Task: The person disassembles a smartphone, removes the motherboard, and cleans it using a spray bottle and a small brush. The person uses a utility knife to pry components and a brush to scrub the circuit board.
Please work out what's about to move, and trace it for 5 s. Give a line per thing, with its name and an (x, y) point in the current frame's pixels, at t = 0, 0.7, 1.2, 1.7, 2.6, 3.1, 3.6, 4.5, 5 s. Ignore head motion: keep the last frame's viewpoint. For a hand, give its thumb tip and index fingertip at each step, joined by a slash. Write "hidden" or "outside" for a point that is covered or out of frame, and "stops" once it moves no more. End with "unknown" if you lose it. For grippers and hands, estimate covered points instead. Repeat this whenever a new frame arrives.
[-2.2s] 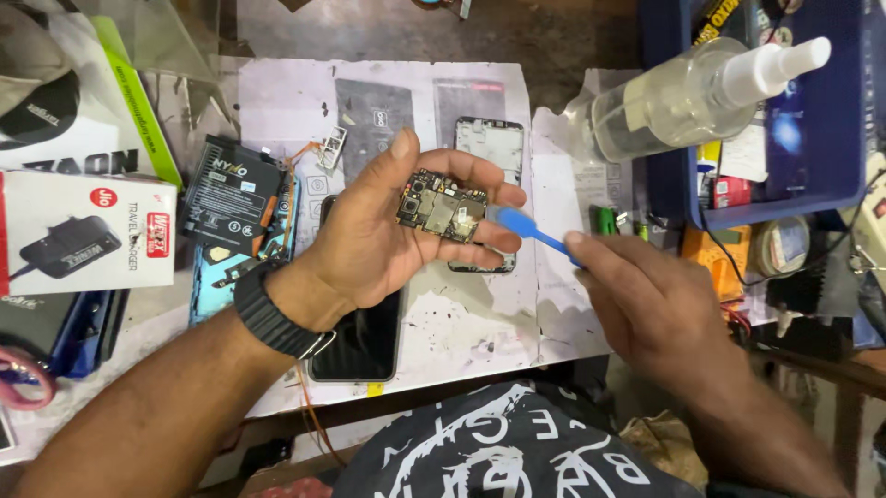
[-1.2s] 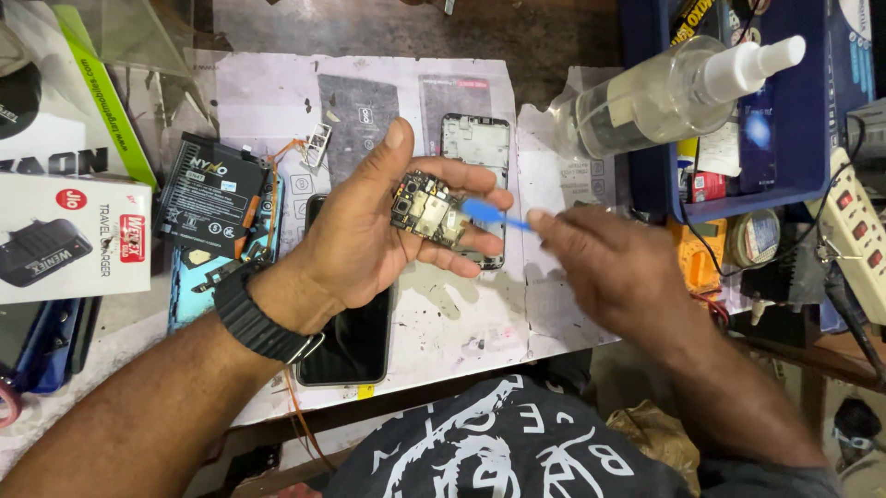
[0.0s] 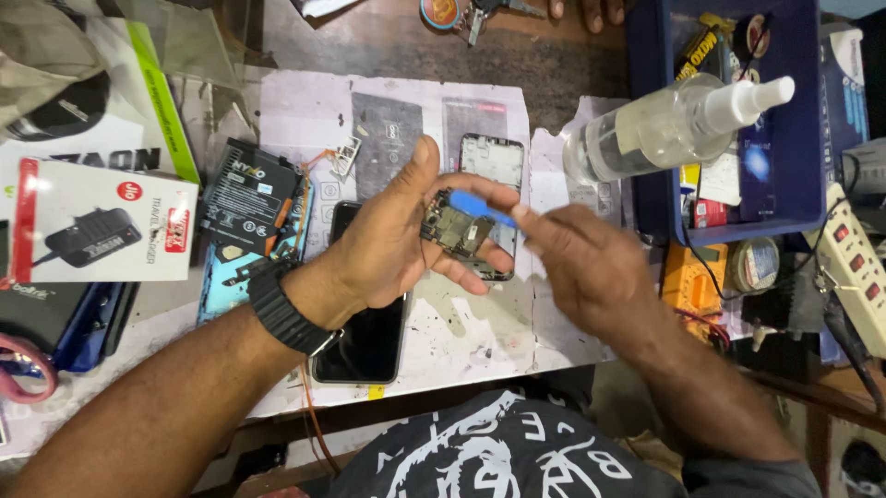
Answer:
smartphone motherboard: (455, 225) (456, 232) (456, 225) (453, 227) (452, 205) (454, 204) (449, 216) (439, 196) (440, 196)
blue toothbrush: (507, 220) (493, 232) (508, 216) (501, 223) (475, 245) (475, 234) (482, 223) (469, 232) (461, 239)
left hand: (412, 144)/(511, 204) (412, 138)/(513, 207) (405, 140)/(510, 203) (404, 136)/(507, 201) (380, 123)/(500, 178) (369, 120)/(498, 175) (385, 125)/(500, 183) (365, 111)/(488, 168) (367, 111)/(486, 168)
right hand: (538, 245)/(515, 210) (527, 241)/(508, 209) (528, 240)/(505, 210) (527, 247)/(509, 213) (512, 268)/(490, 236) (506, 255)/(495, 222) (511, 231)/(497, 195) (502, 234)/(490, 204) (491, 253)/(479, 227)

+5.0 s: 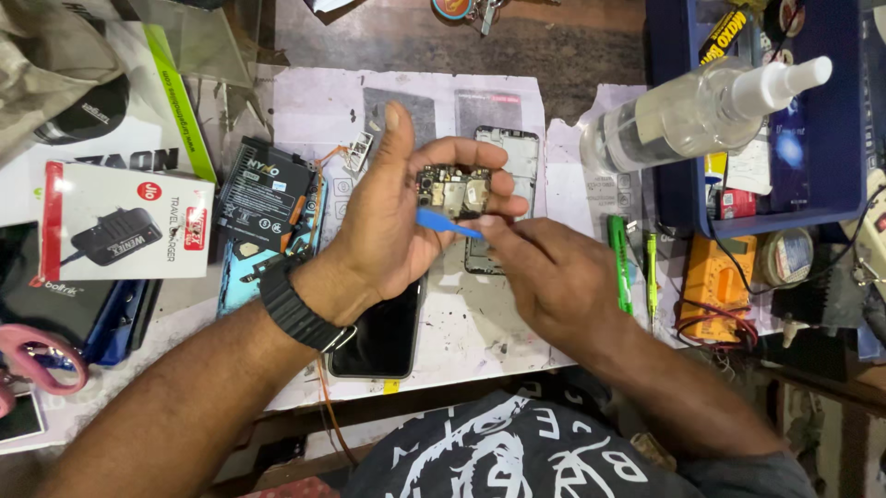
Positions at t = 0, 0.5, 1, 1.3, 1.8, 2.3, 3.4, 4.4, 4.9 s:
smartphone motherboard: (453, 191) (458, 192) (457, 194) (455, 202) (453, 204) (455, 201) (485, 206) (485, 234) (469, 204)
blue toothbrush: (473, 234) (484, 238) (486, 220) (516, 207) (510, 200) (534, 203) (587, 249) (519, 251) (519, 251)
green utility knife: (620, 263) (620, 263) (620, 263) (620, 263) (620, 263) (620, 263) (620, 263) (645, 261) (509, 224)
left hand: (381, 108)/(499, 163) (384, 113)/(504, 160) (387, 113)/(507, 166) (393, 115)/(508, 172) (393, 113)/(508, 171) (383, 109)/(512, 164) (450, 111)/(529, 179) (435, 144)/(546, 201) (410, 128)/(528, 170)
right hand: (504, 248)/(491, 222) (506, 247)/(489, 219) (523, 240)/(501, 208) (525, 228)/(524, 196) (517, 216)/(508, 184) (538, 226)/(535, 193) (557, 278)/(573, 249) (638, 291)/(649, 256) (481, 259)/(501, 185)

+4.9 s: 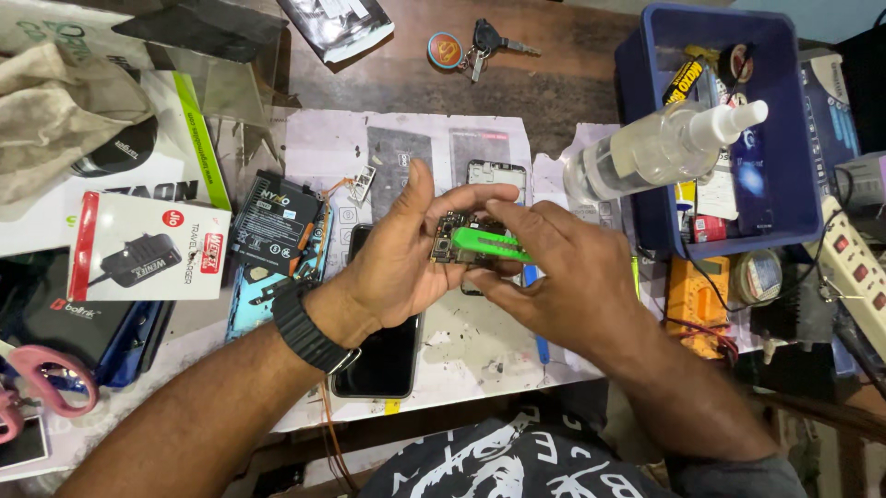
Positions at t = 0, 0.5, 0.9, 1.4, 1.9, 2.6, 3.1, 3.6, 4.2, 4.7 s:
smartphone motherboard: (464, 228) (472, 259) (451, 250) (433, 209) (416, 202) (404, 198) stops
green utility knife: (501, 246) (499, 269) (486, 254) (506, 322) (498, 294) (477, 343) (493, 345) (488, 330) (494, 314) (501, 301)
left hand: (409, 161)/(516, 197) (400, 153)/(524, 204) (408, 155)/(522, 222) (396, 142)/(477, 164) (389, 142)/(441, 153) (366, 134)/(416, 150) (368, 131)/(423, 149) (374, 134)/(426, 149) (372, 132)/(425, 149) (369, 127)/(426, 149)
right hand: (475, 279)/(492, 210) (499, 291)/(478, 231) (506, 238)/(471, 194) (506, 346)/(480, 309) (509, 309)/(491, 302) (480, 397)/(475, 318) (463, 326)/(458, 295) (456, 309)/(459, 278) (464, 305)/(466, 272) (473, 301)/(467, 263)

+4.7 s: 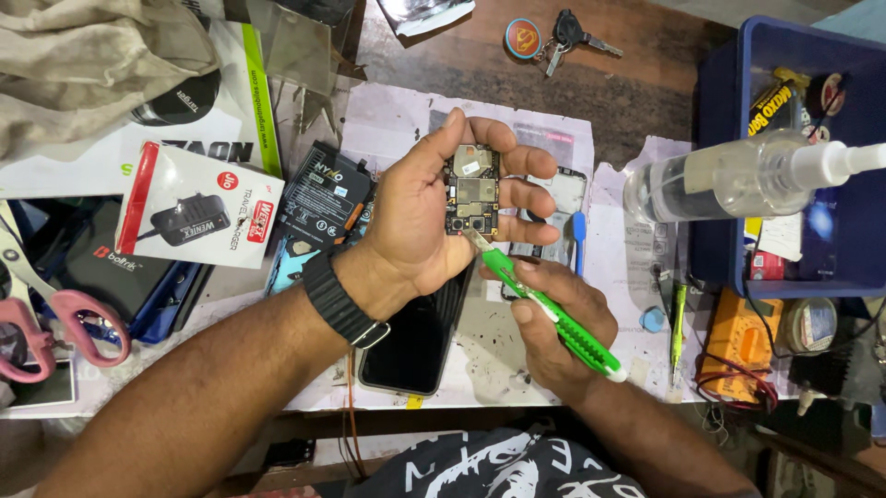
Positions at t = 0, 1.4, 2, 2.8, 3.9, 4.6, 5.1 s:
smartphone motherboard: (472, 191) (475, 200) (479, 200) (481, 201) (486, 207) stops
green utility knife: (550, 311) (563, 312) (568, 308) (568, 305) (582, 284) stops
left hand: (447, 111)/(503, 144) (453, 105)/(525, 164) (461, 105)/(527, 165) (462, 114)/(527, 162) (482, 131)/(534, 170) stops
right hand: (520, 307)/(521, 267) (518, 295)/(528, 280) (523, 292)/(531, 278) (521, 291)/(524, 275) (544, 289)/(549, 263) (537, 290)/(545, 267) (539, 287)/(541, 262)

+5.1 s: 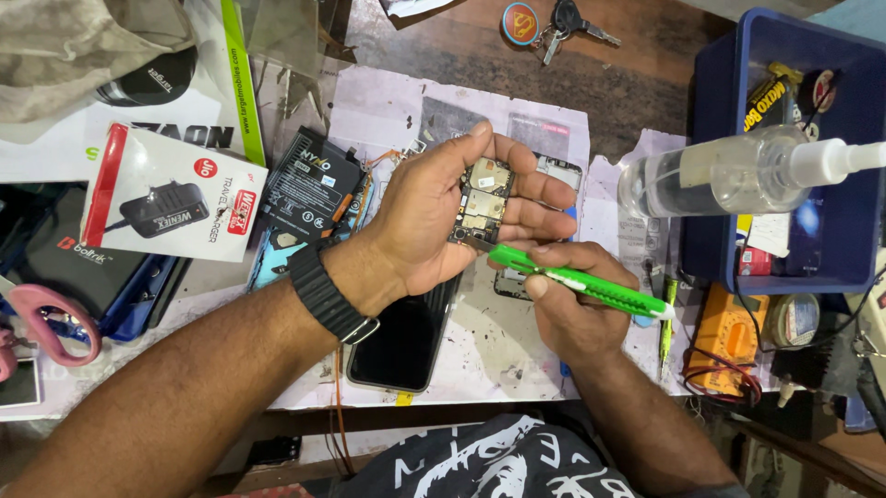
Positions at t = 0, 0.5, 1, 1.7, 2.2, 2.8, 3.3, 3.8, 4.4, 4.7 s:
green utility knife: (576, 279) (580, 274) (578, 271) (576, 281) (572, 284) (576, 286) (570, 293) stops
left hand: (475, 124)/(530, 163) (478, 125)/(533, 168) (475, 125)/(531, 167) (477, 120)/(535, 164) (474, 120)/(531, 164) (475, 120)/(531, 161) (474, 119)/(530, 163) (476, 119)/(531, 164) (460, 110)/(530, 168) (453, 109)/(527, 165)

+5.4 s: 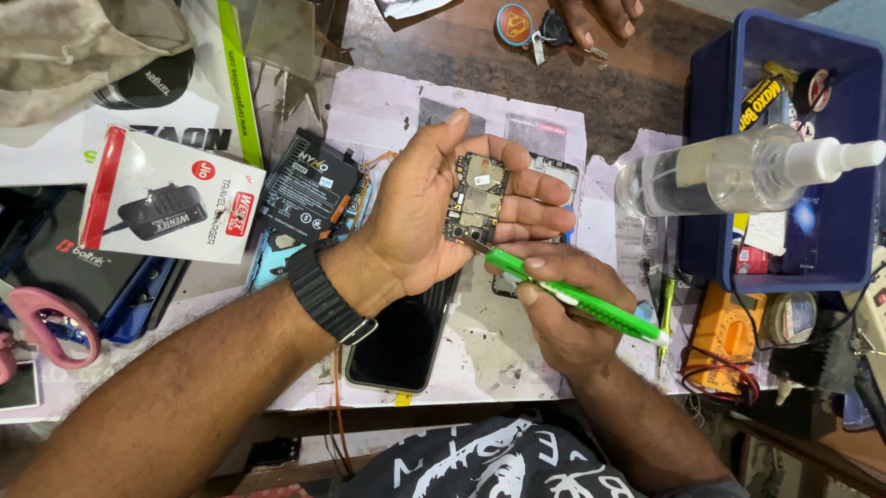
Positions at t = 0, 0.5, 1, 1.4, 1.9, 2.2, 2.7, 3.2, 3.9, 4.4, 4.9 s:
smartphone motherboard: (476, 199) (479, 200) (477, 201) (482, 196) (477, 200) (492, 223) (484, 210) (457, 178) (462, 189) (479, 210) (495, 224)
blue toothbrush: hidden hidden hidden (574, 278) (574, 278) (574, 278) (591, 284) (505, 263) (503, 271) (500, 292) (521, 282)
green utility knife: (570, 293) (575, 295) (579, 297) (578, 363) (583, 335) (672, 285) (681, 284) stops
left hand: (452, 109)/(525, 164) (453, 109)/(527, 165) (455, 109)/(526, 167) (463, 112)/(530, 163) (467, 121)/(523, 163) (517, 178)/(537, 184) (441, 120)/(530, 179) (400, 103)/(487, 141) (409, 111)/(495, 161) (427, 127)/(532, 181) (463, 118)/(559, 205)
right hand: (522, 287)/(532, 267) (525, 287)/(534, 268) (529, 295)/(536, 271) (516, 331)/(502, 312) (555, 332)/(541, 321) (611, 310)/(634, 285) (569, 309)/(596, 249) (495, 326)/(500, 269) (502, 320)/(501, 274) (522, 314)/(508, 276) (556, 301)/(524, 270)

